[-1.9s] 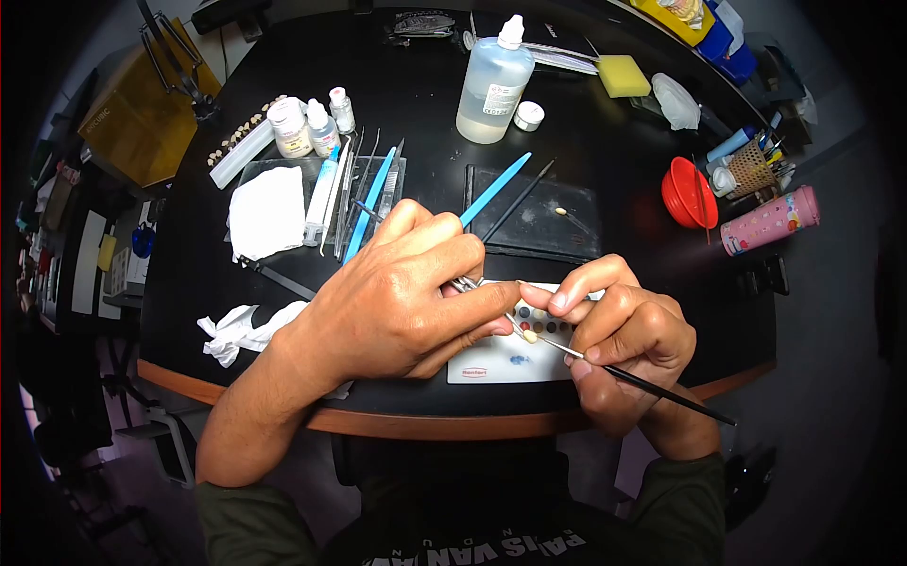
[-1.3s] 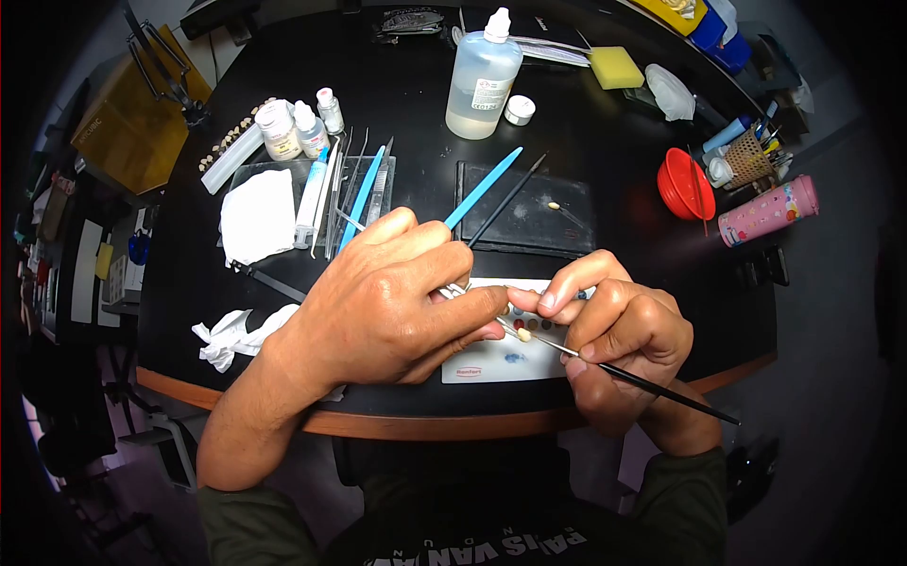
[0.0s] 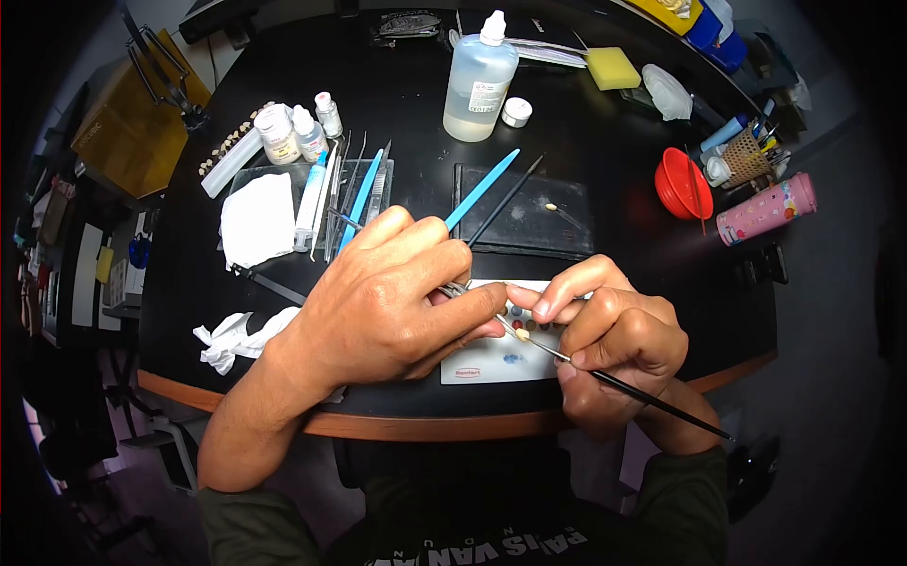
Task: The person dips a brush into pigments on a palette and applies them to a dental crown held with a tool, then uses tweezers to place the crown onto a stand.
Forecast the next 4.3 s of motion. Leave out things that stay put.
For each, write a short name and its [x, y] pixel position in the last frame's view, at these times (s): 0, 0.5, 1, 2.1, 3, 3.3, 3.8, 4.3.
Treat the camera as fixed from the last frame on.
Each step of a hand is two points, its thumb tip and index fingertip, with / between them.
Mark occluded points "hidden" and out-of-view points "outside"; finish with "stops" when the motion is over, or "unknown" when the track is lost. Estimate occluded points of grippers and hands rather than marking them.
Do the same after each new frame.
black fine-tipped paintbrush: [629, 389] [630, 390] [625, 387] [630, 366] [632, 371] [634, 373] [633, 373] [623, 386]
right hand: [564, 355]/[586, 361] [564, 357]/[590, 366] [555, 353]/[582, 361] [556, 340]/[580, 343] [555, 336]/[579, 348] [555, 338]/[583, 351] [557, 337]/[579, 352] [554, 350]/[582, 360]

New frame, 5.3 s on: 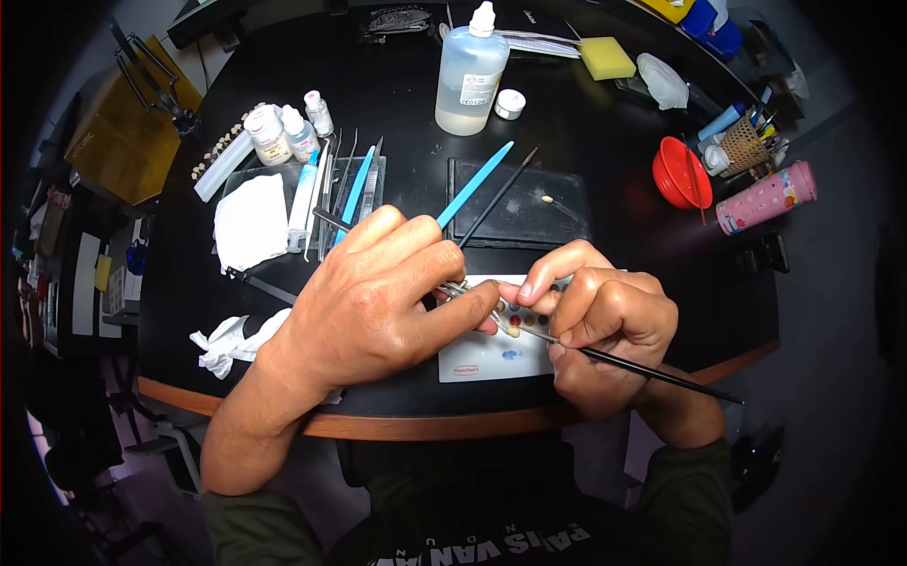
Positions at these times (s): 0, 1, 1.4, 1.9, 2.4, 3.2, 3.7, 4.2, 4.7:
black fine-tipped paintbrush: [631, 366] [624, 364] [624, 365] [623, 367] [624, 367] [632, 359] [642, 360] [670, 293] [499, 307]
metal locking tweezers: [449, 289] [449, 289] [449, 289] [449, 290] [448, 289] [451, 291] [449, 290] [434, 221] [433, 255]
ivory dental crown: [513, 331] [509, 330] [510, 331] [509, 330] [510, 330] [513, 331] [520, 333] [431, 143] [394, 148]
left hand: [460, 317]/[488, 293] [459, 315]/[490, 292] [457, 314]/[489, 293] [469, 311]/[459, 300] [459, 315]/[490, 292] [461, 318]/[489, 294] [480, 331]/[492, 299] [425, 213]/[465, 209] [420, 201]/[439, 199]
right hand: [563, 333]/[582, 344] [552, 331]/[574, 345] [551, 330]/[575, 346] [549, 332]/[574, 345] [554, 331]/[572, 346] [555, 328]/[582, 341] [565, 339]/[587, 344] [573, 255]/[591, 256] [517, 280]/[519, 237]

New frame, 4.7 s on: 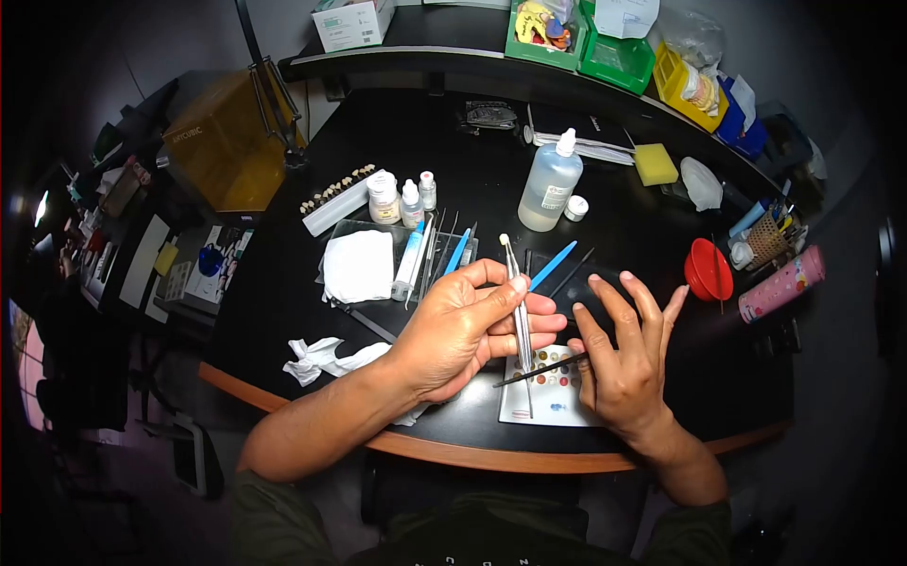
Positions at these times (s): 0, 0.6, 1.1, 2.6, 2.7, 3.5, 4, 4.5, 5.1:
black fine-tipped paintbrush: [556, 365] [616, 368] [649, 319] [512, 525] [507, 512] [433, 484] stops
metal locking tweezers: [520, 318] [521, 325] [473, 289] [398, 513] [398, 513] [353, 502] [362, 509] [355, 506] [360, 521]
ivory dental crown: [505, 239] [512, 243] [521, 276] [421, 510] [417, 509] [369, 484] [379, 490] [371, 488] [384, 513]
tooth shade guide tab: hidden hidden [606, 296] [475, 553] [472, 544] [390, 491] [383, 504] [383, 500] [392, 505]
left hand: [519, 280]/[528, 281] [522, 288]/[525, 292] [487, 284]/[480, 291] [400, 515]/[394, 514] [396, 514]/[392, 513] [364, 498]/[361, 500] [383, 510]/[377, 505] [370, 504]/[368, 502] [367, 518]/[373, 511]
right hand: [571, 347]/[577, 315] [596, 323]/[600, 282] [616, 298]/[621, 288] [474, 546]/[482, 540] [469, 532]/[474, 523] [387, 494]/[398, 485] [383, 503]/[396, 495] [390, 503]/[399, 497] [394, 497]/[400, 494]

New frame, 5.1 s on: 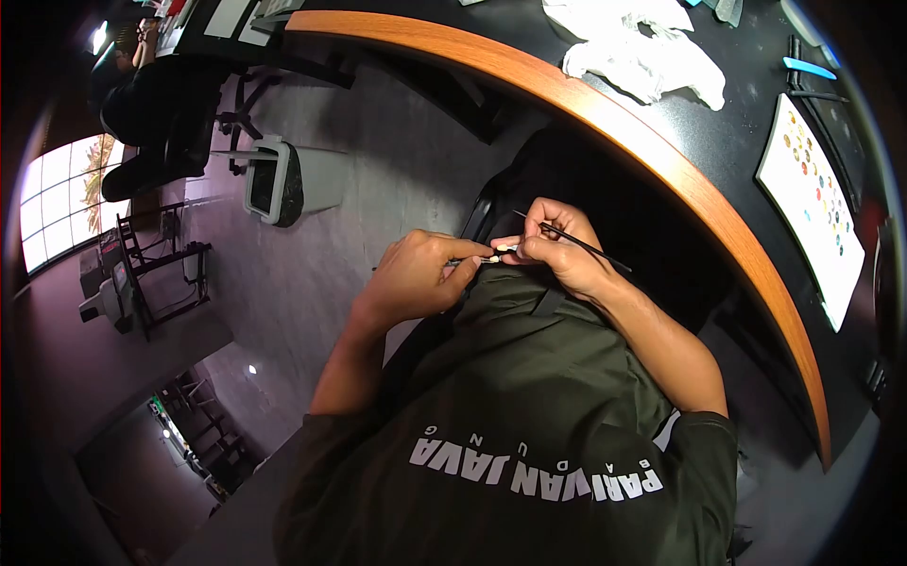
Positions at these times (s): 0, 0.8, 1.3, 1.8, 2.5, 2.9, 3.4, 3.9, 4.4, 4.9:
black fine-tipped paintbrush: [574, 241] [570, 247] [570, 247] [570, 246] [481, 256] [491, 261] hidden hidden hidden [870, 211]
metal locking tweezers: [456, 262] [462, 268] [462, 268] [457, 266] [360, 282] [360, 284] [511, 133] [816, 82] [798, 75] [801, 72]
ivory dental crown: [493, 259] [496, 264] [496, 266] [494, 262] [392, 257] [392, 260] [548, 152] [822, 102] [809, 101] [812, 92]
tooth shade guide tab: [510, 250] [509, 259] [509, 261] [507, 257] [417, 270] [416, 268] [865, 239] [856, 154] stops
left hand: [469, 260]/[480, 252] [477, 268]/[482, 265] [477, 265]/[479, 265] [473, 263]/[481, 256] [377, 270]/[381, 252] [376, 271]/[381, 254] [465, 139]/[471, 133] [801, 58]/[793, 44] [777, 54]/[768, 39] [772, 46]/[764, 28]
right hand: [518, 239]/[528, 238] [512, 250]/[526, 248] [510, 250]/[525, 248] [513, 249]/[523, 246] [421, 265]/[432, 264] [423, 274]/[432, 264] unknown

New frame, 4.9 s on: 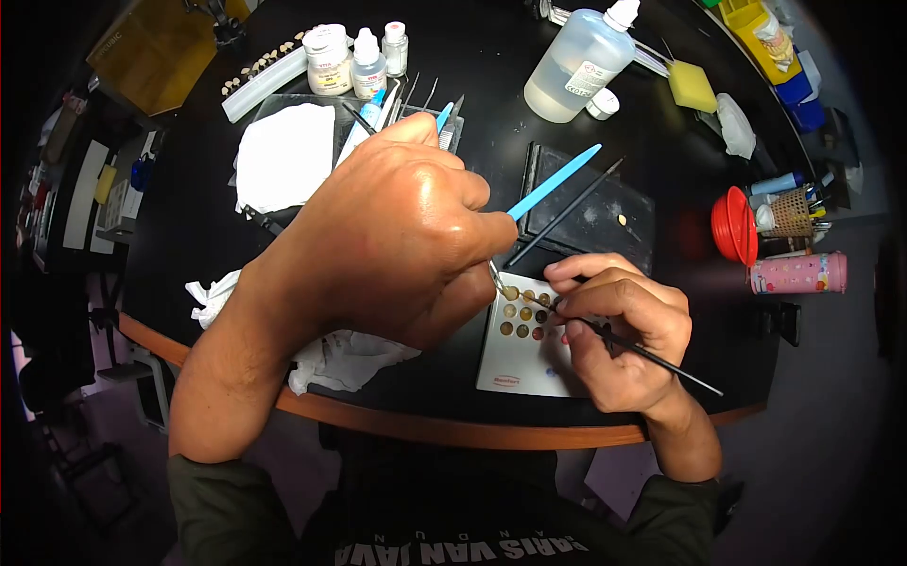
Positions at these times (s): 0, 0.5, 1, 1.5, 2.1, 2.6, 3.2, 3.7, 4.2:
black fine-tipped paintbrush: [624, 342] [616, 346] [614, 345] [663, 339] [656, 393] [650, 404] [650, 406] [608, 355] [605, 360]
metal locking tweezers: [495, 273] [494, 274] [495, 275] [501, 276] [526, 322] [527, 327] [529, 327] [497, 271] [499, 278]
ivory dental crown: [509, 291] [509, 293] [510, 292] [514, 294] [539, 337] [540, 342] [540, 343] [513, 282] [517, 292]
left hand: [454, 266]/[441, 252] [450, 264]/[436, 253] [453, 267]/[443, 253] [466, 274]/[470, 257] [497, 321]/[522, 300] [496, 328]/[503, 311] [499, 327]/[517, 306] [448, 259]/[485, 232] [452, 265]/[495, 241]
right hand: [569, 323]/[565, 317] [566, 326]/[555, 315] [558, 323]/[555, 314] [600, 317]/[608, 304] [585, 359]/[610, 364] [582, 363]/[608, 378] [585, 367]/[608, 381] [543, 319]/[554, 320] [541, 319]/[556, 326]

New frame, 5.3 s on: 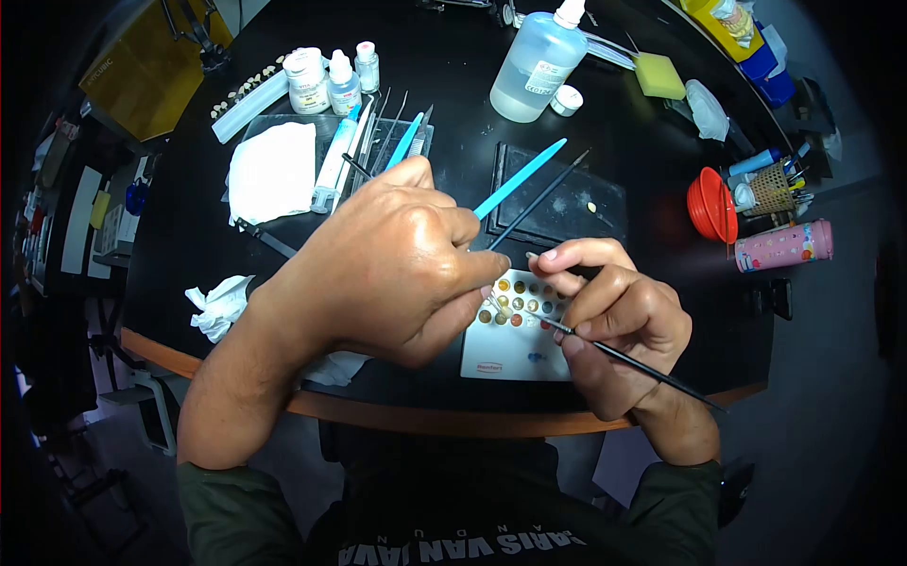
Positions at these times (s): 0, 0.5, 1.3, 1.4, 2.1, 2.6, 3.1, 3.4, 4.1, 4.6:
black fine-tipped paintbrush: [626, 359] [631, 374] [627, 376] [629, 377] stops
metal locking tweezers: [492, 299] [506, 310] [506, 311] [506, 312] [508, 312] [509, 313] stops
ivory dental crown: [506, 311] [518, 323] [518, 324] [518, 325] [518, 325] [521, 326] [532, 327] stops
left hand: [459, 293]/[488, 268] [484, 302]/[484, 289] [472, 308]/[496, 290] [471, 307]/[497, 289] [471, 307]/[500, 288] [472, 310]/[501, 287] [483, 307]/[520, 281] [482, 309]/[520, 283] [475, 312]/[510, 288] [476, 312]/[510, 288]
right hand: [562, 327]/[583, 332] [559, 338]/[583, 348] [561, 341]/[580, 352] [560, 343]/[581, 355] [560, 349]/[584, 355] [562, 348]/[585, 354] [565, 346]/[591, 350] stops

